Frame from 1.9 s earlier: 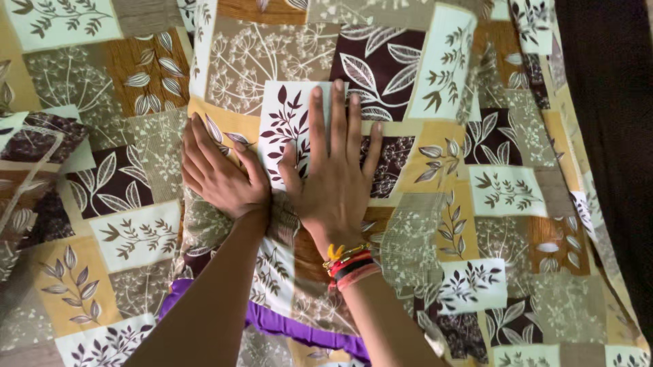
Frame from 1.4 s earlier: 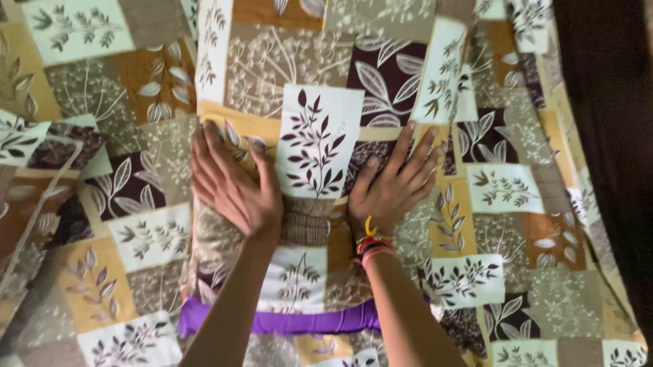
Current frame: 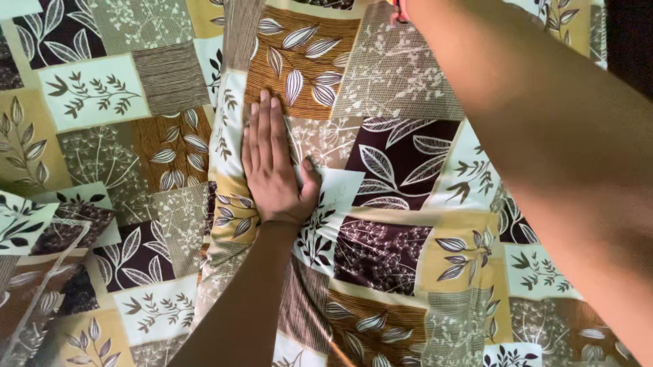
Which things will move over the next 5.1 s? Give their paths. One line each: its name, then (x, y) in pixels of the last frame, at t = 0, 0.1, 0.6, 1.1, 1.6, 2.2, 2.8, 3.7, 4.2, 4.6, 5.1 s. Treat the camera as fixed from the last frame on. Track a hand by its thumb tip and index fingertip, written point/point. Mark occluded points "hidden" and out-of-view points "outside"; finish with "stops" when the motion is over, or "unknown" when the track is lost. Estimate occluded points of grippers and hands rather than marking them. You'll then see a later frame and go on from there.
purple pillow in a leaf-print patchwork pillowcase: (352, 189) (352, 187) (356, 196) (355, 183) (423, 164) (351, 179) (348, 179) (329, 268) (327, 275) (318, 297) (322, 293)
left hand: (301, 155)/(268, 99) (301, 155)/(269, 102) (301, 153)/(266, 104) (295, 142)/(262, 92) (292, 130)/(256, 88) (291, 144)/(255, 93) (279, 143)/(247, 94) (261, 225)/(245, 194) outside outside/(452, 365) (410, 349)/(451, 338)

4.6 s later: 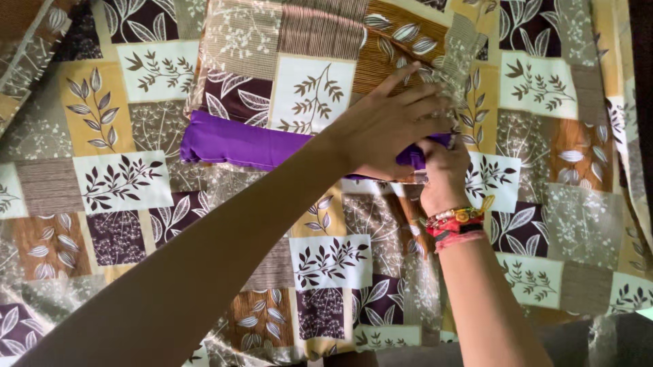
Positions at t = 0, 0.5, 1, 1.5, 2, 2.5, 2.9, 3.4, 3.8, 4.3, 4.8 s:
purple pillow in a leaf-print patchwork pillowcase: (326, 71) (330, 73) (331, 88) (316, 82) (306, 86) (316, 84) (304, 90) (302, 92) (307, 94) (326, 74) (319, 78)
left hand: (413, 182)/(443, 133) (405, 131)/(449, 93) (288, 137)/(280, 104) (206, 115)/(218, 123) (181, 130)/(178, 143) (180, 133)/(181, 144) (166, 129)/(160, 106) (177, 115)/(188, 116) (259, 136)/(255, 111) (315, 138)/(371, 106) (404, 160)/(447, 128)
right hand: (416, 145)/(421, 137) (407, 203)/(419, 195) (398, 210)/(416, 208) (235, 148)/(202, 112) (248, 127)/(197, 98) (255, 130)/(213, 114) (239, 168)/(201, 139) (294, 161)/(265, 131) (303, 158)/(311, 150) (348, 172)/(351, 161) (436, 144)/(446, 149)

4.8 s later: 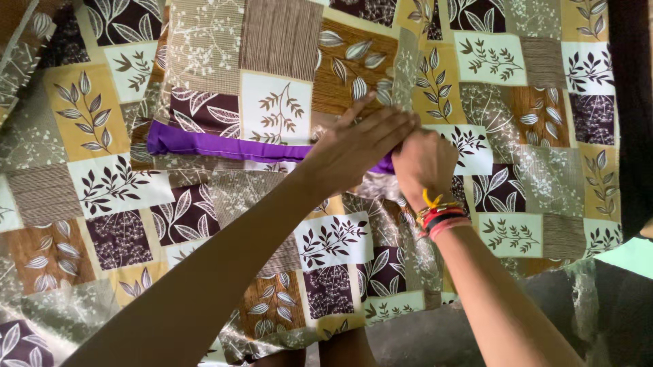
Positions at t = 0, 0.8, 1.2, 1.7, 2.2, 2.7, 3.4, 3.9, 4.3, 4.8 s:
purple pillow in a leaf-print patchwork pillowcase: (286, 76) (294, 78) (286, 84) (288, 94) (276, 95) (281, 99) (268, 64) (282, 49) (276, 55) (291, 63)
left hand: (377, 151)/(415, 115) (254, 123)/(287, 91) (154, 122)/(150, 115) (157, 148)/(159, 156) (167, 167)/(166, 168) (222, 164)/(203, 144) (295, 143)/(296, 75) (296, 156)/(313, 84) (340, 172)/(344, 94) (357, 138)/(401, 104)
right hand: (405, 133)/(416, 136) (384, 162)/(385, 151) (252, 137)/(250, 130) (228, 146)/(178, 126) (235, 183)/(195, 166) (256, 186)/(265, 157) (289, 140)/(307, 75) (304, 161)/(310, 170) (367, 153)/(388, 144) (387, 178)/(396, 175)

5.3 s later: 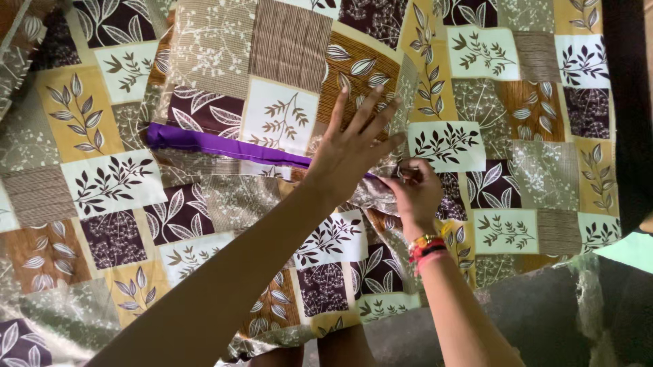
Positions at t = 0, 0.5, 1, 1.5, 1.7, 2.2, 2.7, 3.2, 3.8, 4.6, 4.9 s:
purple pillow in a leaf-print patchwork pillowcase: (286, 71) (290, 74) (284, 68) (282, 70) (285, 67) (299, 49) (294, 43) (288, 26) (282, 49) (276, 83) (277, 90)
left hand: (353, 155)/(402, 131) (353, 151)/(400, 132) (164, 91)/(167, 59) (193, 142)/(180, 136) (162, 61)/(178, 77) outside outside outside (260, 133)/(245, 83) (174, 198)/(172, 184) (157, 215)/(161, 217)
right hand: (381, 173)/(395, 166) (374, 191)/(381, 200) (291, 154)/(323, 93) (250, 142)/(274, 60) (241, 82)/(264, 14) outside/(426, 11) outside (294, 13)/outside (266, 163)/(282, 112) (226, 204)/(183, 187) (242, 184)/(208, 170)

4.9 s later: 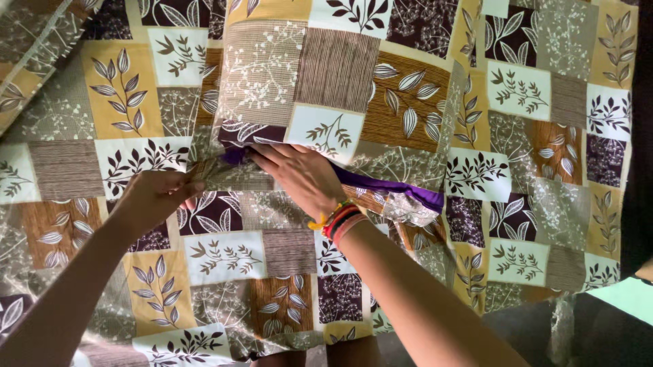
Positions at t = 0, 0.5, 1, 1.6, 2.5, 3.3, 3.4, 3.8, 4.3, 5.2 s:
purple pillow in a leaf-print patchwork pillowcase: (335, 82) (337, 88) (336, 86) (353, 79) (359, 87) (337, 83) (339, 84) (331, 78) (339, 78) (319, 93)
left hand: (198, 188)/(200, 191) (264, 197)/(262, 165) (273, 190)/(265, 165) (361, 194)/(353, 198) (386, 192)/(399, 185) (280, 189)/(261, 179) (258, 201)/(252, 190) (210, 178)/(218, 160) (204, 171)/(216, 150) (203, 179)/(209, 155)
right hand: (287, 169)/(255, 150) (310, 199)/(289, 175) (317, 203)/(321, 187) (432, 186)/(426, 192) (469, 167)/(455, 165) (363, 204)/(379, 184) (359, 215)/(366, 178) (296, 192)/(280, 164) (405, 207)/(410, 187) (404, 229)/(414, 216)

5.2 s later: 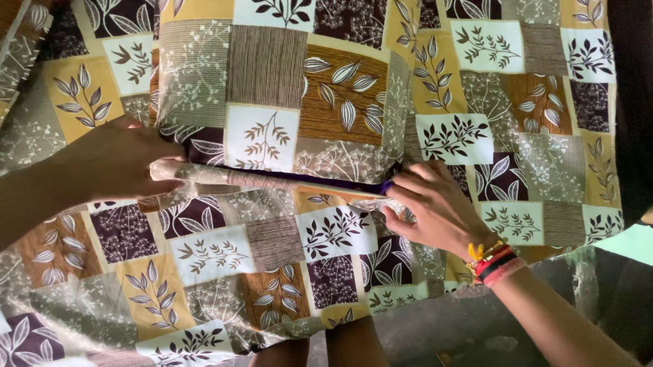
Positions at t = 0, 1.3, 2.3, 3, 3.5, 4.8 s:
left hand: (176, 189)/(181, 164) (178, 166)/(165, 148) (201, 166)/(204, 159) (208, 162)/(208, 150) (290, 164)/(302, 153) (246, 156)/(234, 139)
right hand: (385, 213)/(394, 198) (382, 183)/(392, 176) (359, 179)/(366, 174) (383, 171)/(394, 166) (318, 209)/(315, 172) (317, 180)/(324, 154)

